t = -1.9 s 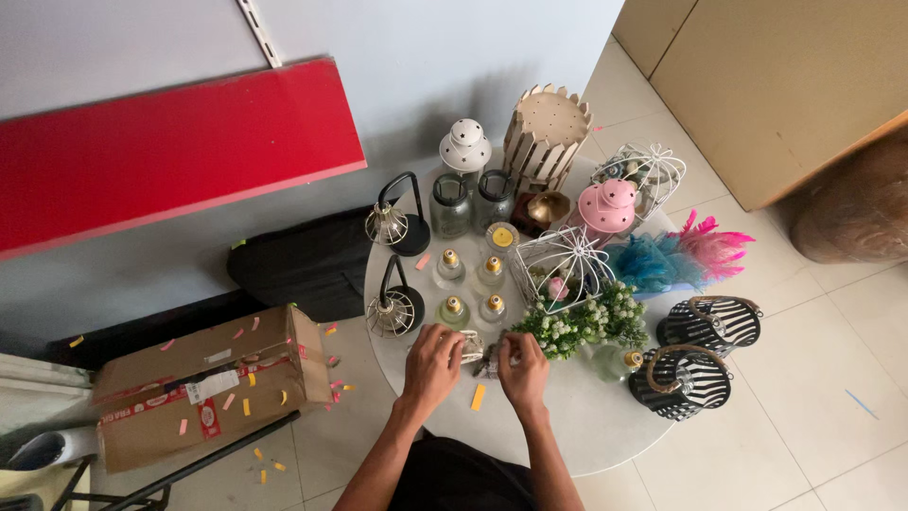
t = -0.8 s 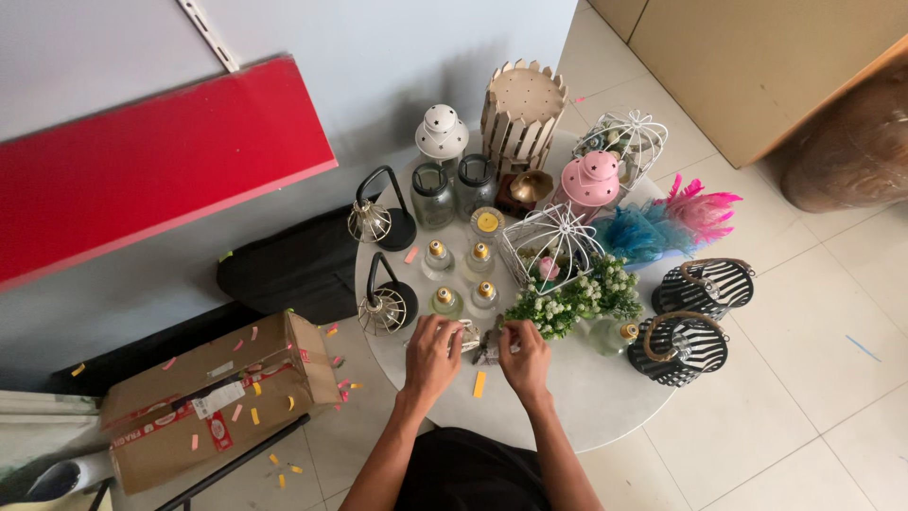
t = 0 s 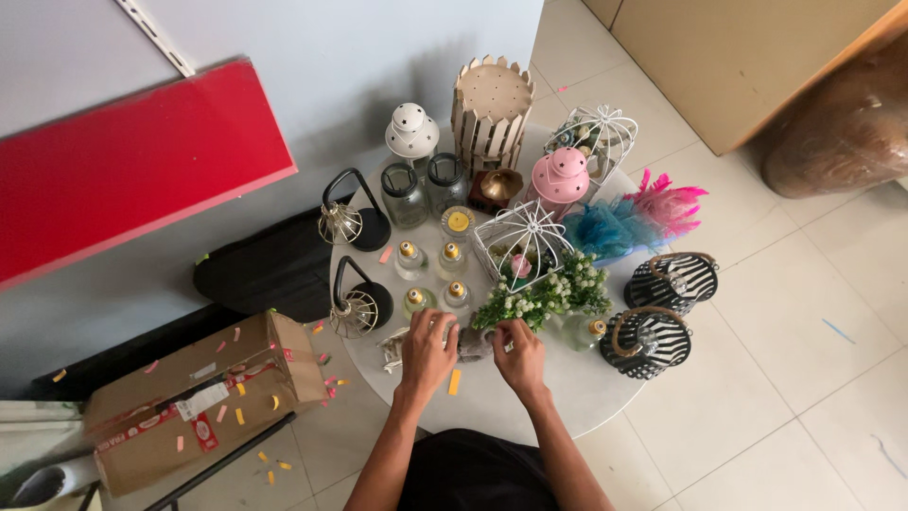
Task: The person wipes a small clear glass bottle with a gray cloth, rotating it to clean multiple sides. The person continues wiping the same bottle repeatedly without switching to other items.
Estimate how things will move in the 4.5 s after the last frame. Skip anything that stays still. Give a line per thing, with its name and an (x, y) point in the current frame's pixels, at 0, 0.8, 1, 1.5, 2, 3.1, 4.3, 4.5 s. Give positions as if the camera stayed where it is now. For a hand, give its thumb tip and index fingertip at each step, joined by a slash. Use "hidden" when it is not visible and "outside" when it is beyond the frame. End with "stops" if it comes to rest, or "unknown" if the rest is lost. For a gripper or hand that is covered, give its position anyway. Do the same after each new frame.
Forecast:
bulb-shaped clear glass bottle with gold cap: (455, 295) (455, 295) (470, 297) (471, 299) (477, 317) (467, 321) (477, 332) (475, 329)
gray cloth: (474, 343) (485, 353) (480, 357) (484, 367) (494, 370) (502, 312) (504, 327) (509, 339)
left hand: (457, 327)/(452, 319) (481, 312)/(464, 282) (479, 309)/(465, 279) (478, 305)/(475, 286) (483, 316)/(476, 299) (448, 302)/(447, 293) (462, 305)/(447, 285) (454, 301)/(447, 278)
right hand: (498, 329)/(499, 329) (481, 366)/(482, 337) (484, 373)/(482, 337) (502, 376)/(479, 351) (491, 378)/(486, 360) (522, 299)/(524, 296) (507, 322)/(497, 305) (513, 316)/(486, 310)

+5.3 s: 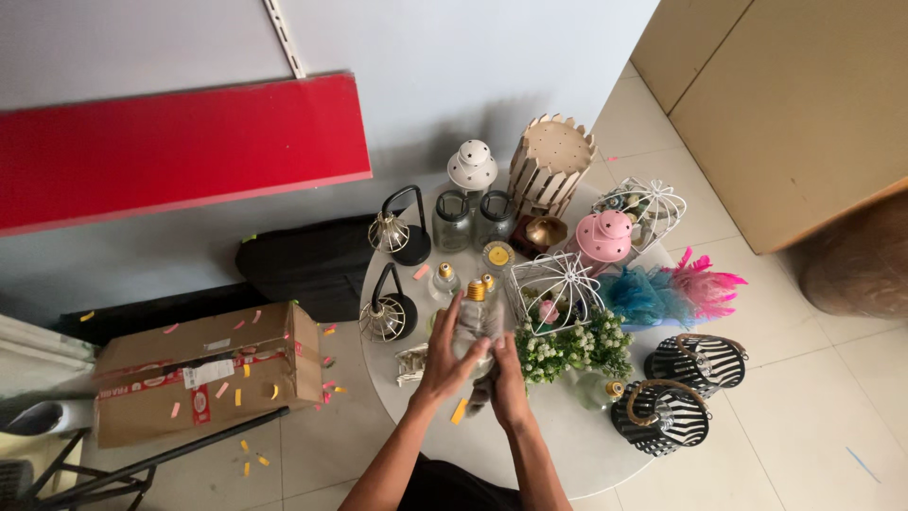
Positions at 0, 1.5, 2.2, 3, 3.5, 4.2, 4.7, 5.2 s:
bulb-shaped clear glass bottle with gold cap: (472, 325) (455, 345) (454, 333) (482, 352) (492, 342) (508, 356) (516, 364) (521, 368)
gray cloth: (490, 348) (469, 320) (467, 329) (501, 329) (506, 345) (513, 333) (532, 329) (544, 324)
left hand: (487, 342)/(459, 290) (458, 348)/(450, 309) (460, 340)/(445, 303) (486, 359)/(475, 319) (499, 352)/(481, 314) (520, 365)/(498, 319) (522, 380)/(513, 328) (525, 389)/(519, 337)
right hand: (502, 340)/(486, 331) (477, 331)/(482, 306) (478, 338)/(471, 317) (508, 337)/(500, 312) (519, 352)/(505, 330) (529, 345)/(529, 317) (545, 335)/(525, 320) (555, 330)/(532, 319)

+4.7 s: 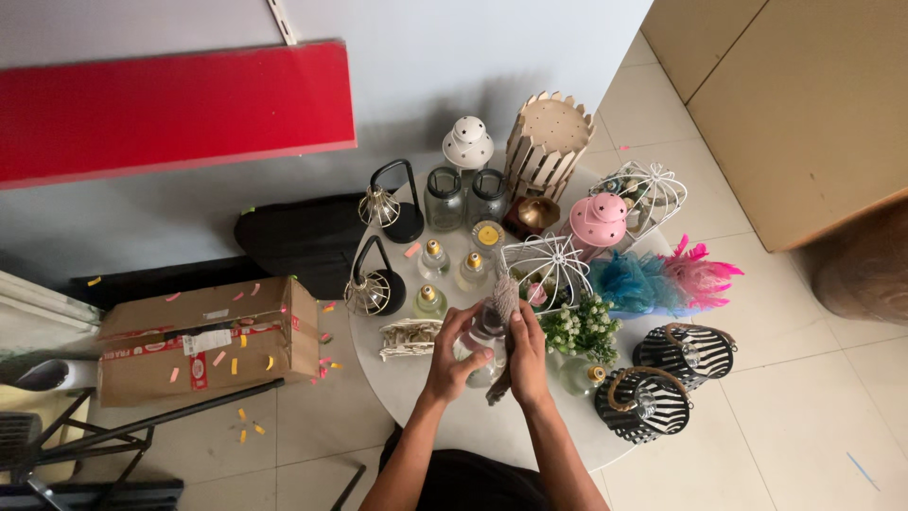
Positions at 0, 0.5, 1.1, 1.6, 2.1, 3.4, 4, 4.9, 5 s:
bulb-shaped clear glass bottle with gold cap: (484, 341) (489, 345) (487, 335) (485, 346) (488, 350) (473, 332) (474, 320) (480, 312) (481, 313)
gray cloth: (505, 308) (517, 304) (518, 307) (507, 311) (520, 308) (478, 315) (485, 333) stops
left hand: (487, 356)/(484, 305) (490, 365)/(491, 315) (491, 356)/(476, 302) (500, 359)/(487, 312) (489, 372)/(488, 325) (473, 341)/(462, 303) (465, 336)/(461, 304) (454, 325)/(462, 290) (455, 324)/(465, 293)
right hand: (516, 314)/(500, 299) (527, 309)/(506, 298) (526, 314)/(514, 294) (522, 318)/(506, 302) (532, 313)/(505, 302) (495, 331)/(489, 308) (482, 346)/(506, 308) (490, 347)/(503, 310) (489, 346)/(503, 307)

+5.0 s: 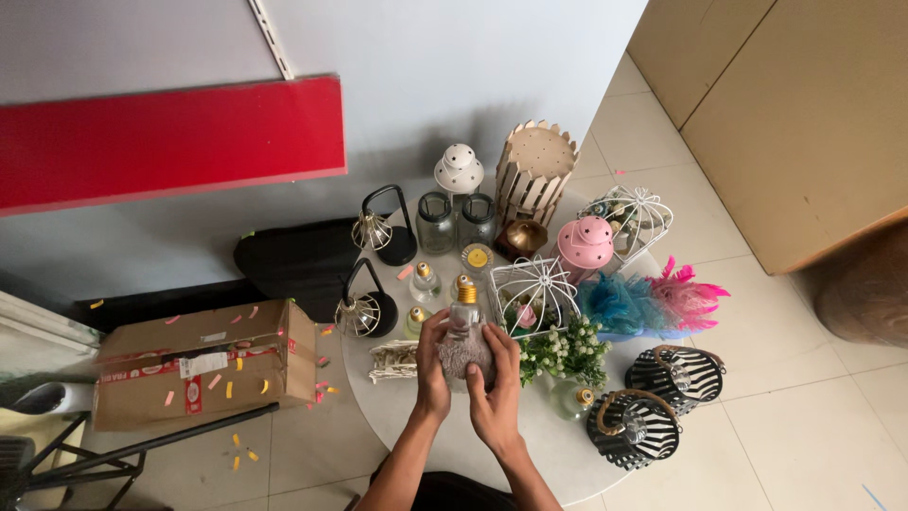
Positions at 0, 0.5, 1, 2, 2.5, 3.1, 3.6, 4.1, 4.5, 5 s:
bulb-shaped clear glass bottle with gold cap: (464, 332) (464, 333) (451, 324) (447, 334) (456, 353) (447, 327) (450, 331) (436, 324) (446, 334) (448, 328)
gray cloth: (465, 356) (469, 341) (451, 358) (444, 369) (452, 356) (445, 365) (446, 359) (448, 363) (450, 370) (463, 364)
left hand: (438, 343)/(450, 313) (449, 348)/(445, 313) (435, 330)/(436, 308) (435, 335)/(434, 314) (444, 347)/(446, 328) (433, 331)/(432, 313) (437, 338)/(437, 317) (424, 327)/(416, 307) (437, 338)/(430, 315) (438, 336)/(429, 309)
right hand: (472, 365)/(486, 327) (485, 354)/(481, 328) (457, 377)/(459, 334) (460, 388)/(448, 352) (470, 374)/(458, 328) (454, 390)/(448, 348) (454, 374)/(460, 332) (459, 387)/(459, 346) (465, 389)/(456, 343) (477, 369)/(491, 335)

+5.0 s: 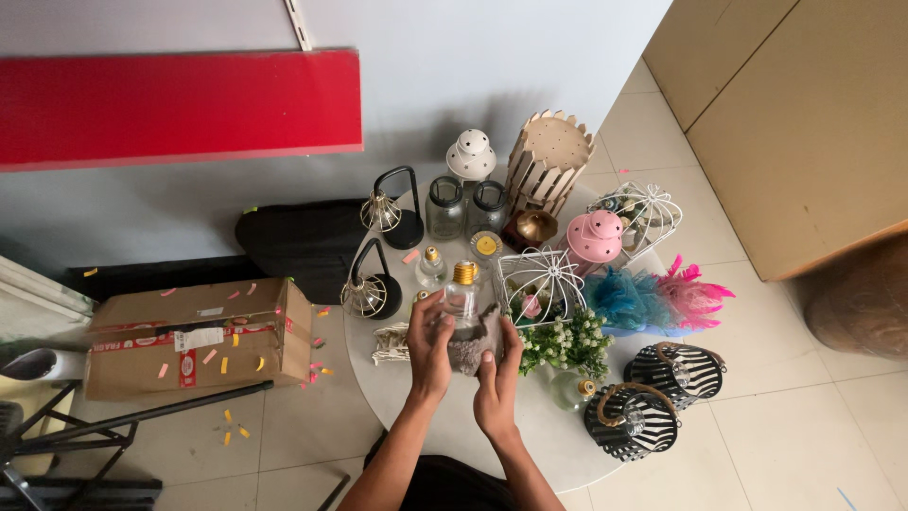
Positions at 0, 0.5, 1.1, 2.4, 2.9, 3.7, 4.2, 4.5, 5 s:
bulb-shaped clear glass bottle with gold cap: (463, 311) (471, 318) (472, 322) (475, 327) (479, 336) (483, 338) (480, 340) stops
left hand: (452, 317)/(443, 291) (472, 328)/(458, 295) (469, 331)/(459, 299) (471, 334)/(462, 304) (475, 344)/(466, 312) (482, 348)/(473, 310) (474, 351)/(472, 314) (472, 334)/(462, 307) (469, 349)/(468, 311)
right hand: (489, 352)/(504, 320) (492, 350)/(496, 319) (495, 343)/(492, 321) (495, 348)/(493, 325) (500, 342)/(492, 326) (501, 340)/(501, 311) (503, 340)/(500, 318) (498, 349)/(492, 329) (496, 335)/(491, 314)

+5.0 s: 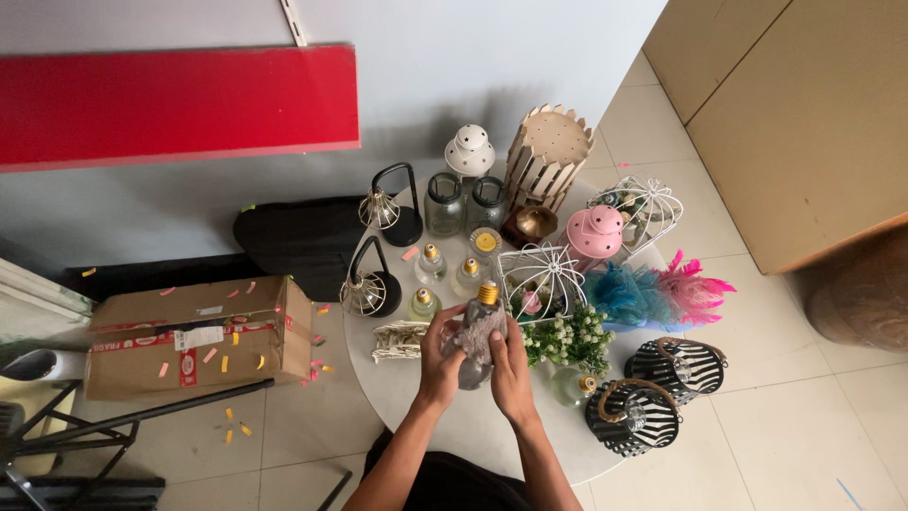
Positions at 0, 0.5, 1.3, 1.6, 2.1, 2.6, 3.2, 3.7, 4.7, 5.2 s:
bulb-shaped clear glass bottle with gold cap: (477, 338) (476, 341) (479, 344) (475, 356) (479, 357) (479, 361) (481, 339) (472, 324) stops
gray cloth: (478, 336) (479, 324) (484, 327) (493, 323) (497, 318) (498, 323) (488, 320) (479, 347) (473, 357) (484, 345)
left hand: (470, 346)/(469, 308) (470, 345)/(467, 309) (480, 351)/(472, 311) (485, 356)/(478, 318) (486, 357)/(478, 320) (483, 362)/(482, 327) (477, 348)/(472, 307) (467, 328)/(458, 299) (459, 329)/(453, 302) (457, 330)/(452, 303)
right hand: (497, 332)/(492, 311) (491, 329)/(495, 303) (496, 329)/(496, 305) (508, 322)/(506, 301) (511, 315)/(506, 298) (523, 309)/(509, 295) (504, 323)/(505, 291) (488, 351)/(499, 303) (494, 379)/(488, 332) (489, 344)/(491, 317)

